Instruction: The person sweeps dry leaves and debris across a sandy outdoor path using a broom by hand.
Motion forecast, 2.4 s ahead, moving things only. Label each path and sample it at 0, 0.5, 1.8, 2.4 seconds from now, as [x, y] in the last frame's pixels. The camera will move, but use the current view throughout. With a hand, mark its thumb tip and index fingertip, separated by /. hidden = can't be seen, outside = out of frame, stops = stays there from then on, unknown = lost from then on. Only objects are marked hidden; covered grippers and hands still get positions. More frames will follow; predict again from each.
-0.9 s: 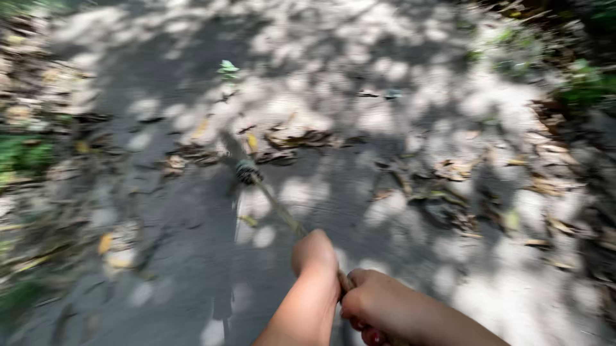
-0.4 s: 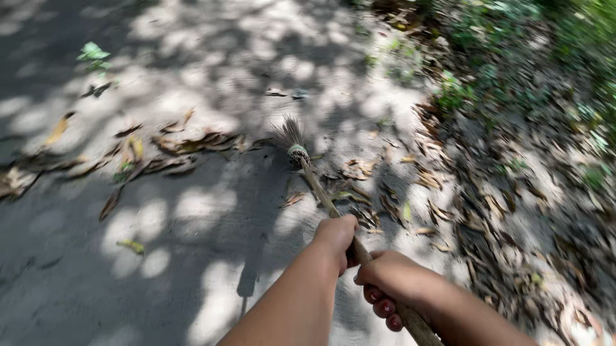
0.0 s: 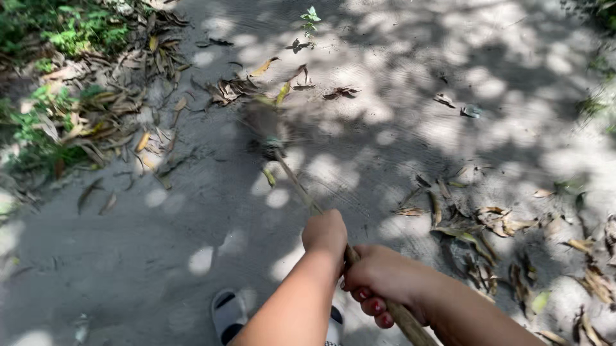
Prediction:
wooden-handled twig broom: [312, 202] [349, 180] [159, 335] outside
cluster of dry leaves: [262, 91] [241, 91] stops
left hand: [332, 221]/[336, 229] [373, 206]/[375, 209] outside outside
right hand: [349, 288]/[344, 276] [377, 269]/[378, 264] outside outside

